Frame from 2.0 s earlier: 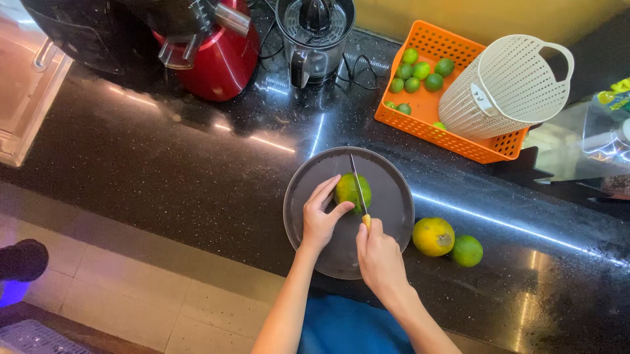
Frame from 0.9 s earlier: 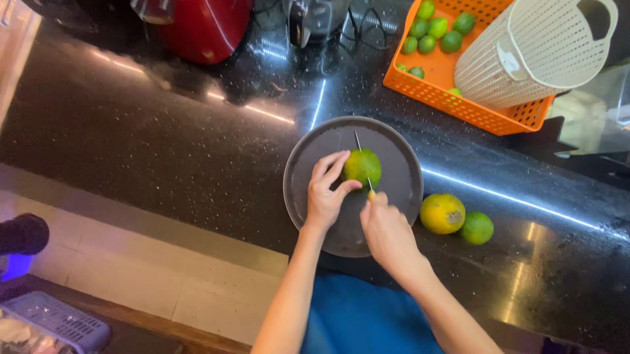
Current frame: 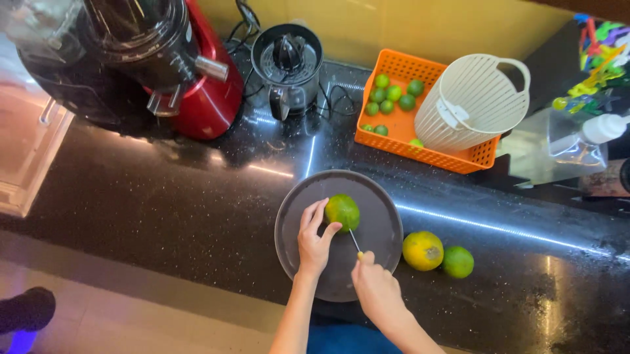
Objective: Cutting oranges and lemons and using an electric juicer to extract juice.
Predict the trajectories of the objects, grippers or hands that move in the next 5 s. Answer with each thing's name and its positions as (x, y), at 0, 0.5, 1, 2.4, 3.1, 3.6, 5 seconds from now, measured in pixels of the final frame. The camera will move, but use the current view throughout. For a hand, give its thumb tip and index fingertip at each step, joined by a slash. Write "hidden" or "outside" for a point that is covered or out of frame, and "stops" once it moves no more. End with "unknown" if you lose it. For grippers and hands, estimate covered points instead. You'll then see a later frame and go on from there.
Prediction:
yellow-handled knife: (355, 244) (347, 223) (353, 244) (423, 224) (370, 211) (323, 247) (321, 251)
large green orange (whole, then half): (342, 212) (342, 214) (345, 214) (366, 207) stops
green-skinned orange half: hidden hidden (333, 215) (315, 204) (317, 194) stops
yellowish orange (whole, then half): (423, 251) (423, 251) (423, 251) (416, 256) (341, 235) (309, 241) (309, 238)
left hand: (341, 223)/(326, 199) (340, 223)/(326, 201) (338, 220)/(324, 200) (325, 225)/(295, 192) (343, 258)/(331, 225) (315, 260)/(295, 242) (314, 255)/(291, 230)
right hand: (355, 264)/(366, 263) (350, 242)/(359, 242) (354, 260)/(363, 261) (403, 268)/(424, 248) (351, 243)/(358, 229) (332, 269)/(335, 265) (330, 277)/(336, 274)

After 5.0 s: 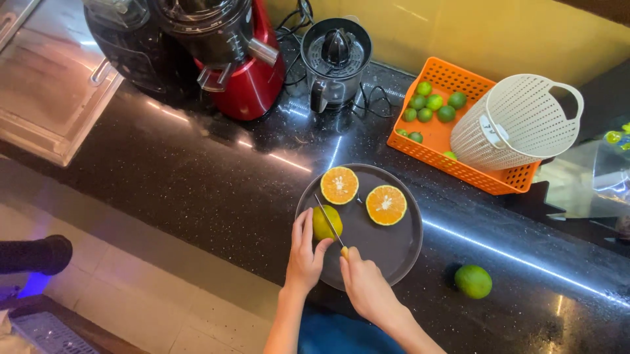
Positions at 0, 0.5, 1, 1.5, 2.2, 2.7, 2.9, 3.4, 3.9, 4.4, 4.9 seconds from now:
yellow-handled knife: (337, 235) (340, 234) (350, 249) (345, 242) (340, 235) (345, 250) (347, 253) (354, 252) (495, 236) (410, 218) (362, 226)
yellowish orange (whole, then half): (326, 222) (335, 226) (333, 225) (333, 226) (333, 225) (331, 224) (321, 223) (318, 219) (318, 220) (317, 195) (317, 195)
small green orange (whole, then half): (474, 281) (474, 281) (474, 281) (474, 281) (474, 281) (474, 281) (474, 281) (474, 281) (476, 270) (378, 251) (329, 249)
left hand: (328, 238)/(311, 210) (336, 242)/(318, 214) (335, 238)/(319, 216) (334, 237)/(321, 216) (335, 236)/(321, 216) (324, 230)/(311, 213) (320, 227)/(308, 211) (309, 231)/(301, 213) (326, 243)/(305, 206) (351, 253)/(332, 218) (337, 265)/(317, 240)
right hand: (342, 261)/(348, 260) (344, 260)/(354, 264) (355, 277)/(365, 276) (351, 270)/(361, 269) (345, 258)/(352, 252) (353, 269)/(362, 270) (355, 272)/(364, 273) (365, 277)/(373, 279) (458, 266)/(488, 261) (381, 248)/(384, 234) (358, 251)/(359, 253)

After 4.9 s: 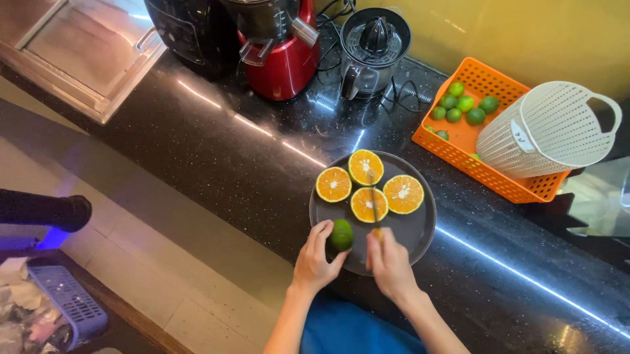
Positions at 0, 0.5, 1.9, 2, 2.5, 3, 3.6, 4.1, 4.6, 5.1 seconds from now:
yellow-handled knife: (376, 214) (351, 232) (352, 240) (348, 234) (358, 251) (356, 247) (359, 243) (428, 237) (469, 265) (467, 253)
round dark tray: (372, 213) (372, 213) (372, 213) (372, 213) (372, 213) (372, 213) (372, 213) (376, 211) (441, 233) (436, 233)
small green orange (whole, then half): (340, 234) (341, 229) (341, 225) (341, 225) (336, 224) (336, 223) (329, 222) (333, 224) (389, 231) (389, 231)
left hand: (346, 250)/(330, 222) (342, 243)/(329, 220) (340, 237)/(327, 221) (340, 237)/(329, 221) (332, 232)/(318, 220) (344, 237)/(324, 210) (335, 233)/(318, 210) (335, 239)/(320, 201) (386, 225)/(375, 187) (356, 96)/(341, 76)
right hand: (369, 238)/(369, 240) (354, 254)/(361, 257) (357, 265)/(368, 265) (354, 259)/(364, 262) (367, 278)/(378, 280) (359, 270)/(370, 273) (362, 271)/(373, 271) (420, 250)/(422, 244) (473, 293)/(478, 280) (482, 270)/(471, 251)

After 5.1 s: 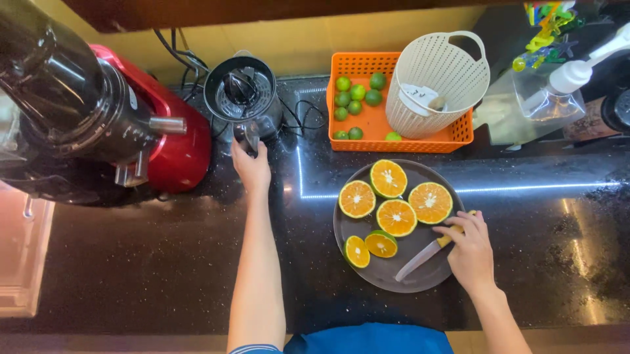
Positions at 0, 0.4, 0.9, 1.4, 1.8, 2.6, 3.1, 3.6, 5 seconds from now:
yellow-handled knife: (433, 248) (426, 260) stops
large green orange (whole, then half): (430, 203) (430, 201) (427, 202) (367, 232) (256, 252) (290, 237) (453, 199) (435, 212) (234, 220)
black electric citrus juicer: (243, 96) (243, 112) (294, 239) (309, 256) (299, 232) (310, 232) (311, 242) stops
black power plug with cord: hidden hidden (242, 124) (242, 124) (242, 124) (242, 124) (242, 124) hidden (108, 2)
left hand: (261, 142)/(235, 132) (253, 155)/(239, 146) (288, 279)/(269, 264) (301, 286)/(265, 260) (298, 268)/(262, 244) (301, 268)/(265, 245) (256, 264)/(259, 251) (233, 121)/(216, 129) (77, 30)/(46, 14)
right hand: (456, 240)/(438, 228) (432, 225)/(452, 184) (415, 220)/(446, 182) (415, 201)/(346, 202) (268, 256)/(255, 225) (321, 214)/(304, 202) (483, 184)/(469, 179) (458, 192)/(452, 188) (173, 31)/(194, 25)

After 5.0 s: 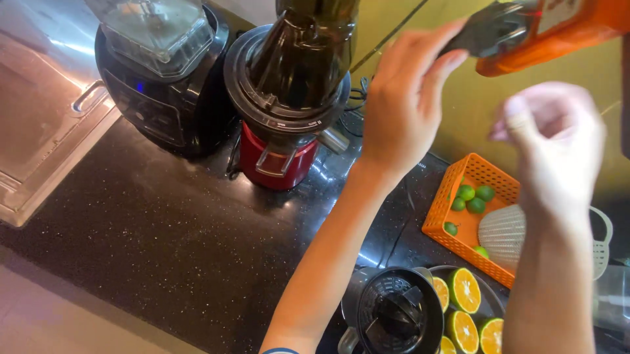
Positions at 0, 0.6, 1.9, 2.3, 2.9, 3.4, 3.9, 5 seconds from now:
large green orange (whole, then half): (494, 337) (494, 337) (507, 345) outside outside outside (422, 353) (429, 343)
black electric citrus juicer: (394, 313) (394, 313) (389, 310) (421, 329) (417, 327) (408, 325) (410, 324) (409, 329)
black power plug with cord: (471, 37) (517, 31) hidden hidden hidden hidden hidden hidden
left hand: (457, 56)/(457, 29) (520, 10)/outside (329, 296)/(343, 275) (370, 325)/(368, 289) (372, 309)/(376, 285) (371, 311)/(379, 285) stops
right hand: (512, 107)/(520, 109) (548, 62)/(572, 14) outside/(518, 320) outside/(550, 331) outside outside/(412, 337) outside/(409, 337) (410, 340)/(419, 325)

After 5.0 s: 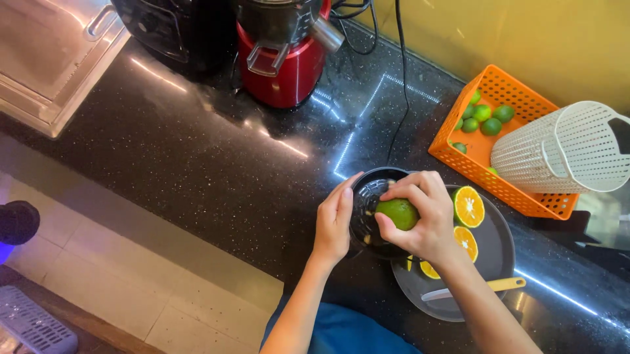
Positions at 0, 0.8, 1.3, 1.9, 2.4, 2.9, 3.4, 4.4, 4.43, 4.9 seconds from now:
large green orange (whole, then half): (398, 213) (396, 204) (391, 219) (389, 243) (390, 212) (391, 230) (387, 243) (402, 216) (405, 209) (402, 206)
right hand: (381, 215)/(389, 197) (380, 208)/(382, 197) (377, 220)/(379, 208) (371, 250)/(370, 239) (372, 213)/(383, 201) (379, 233)/(379, 222) (376, 253)/(378, 243) (385, 222)/(388, 213) (386, 217)/(390, 208) (388, 204)/(396, 194)

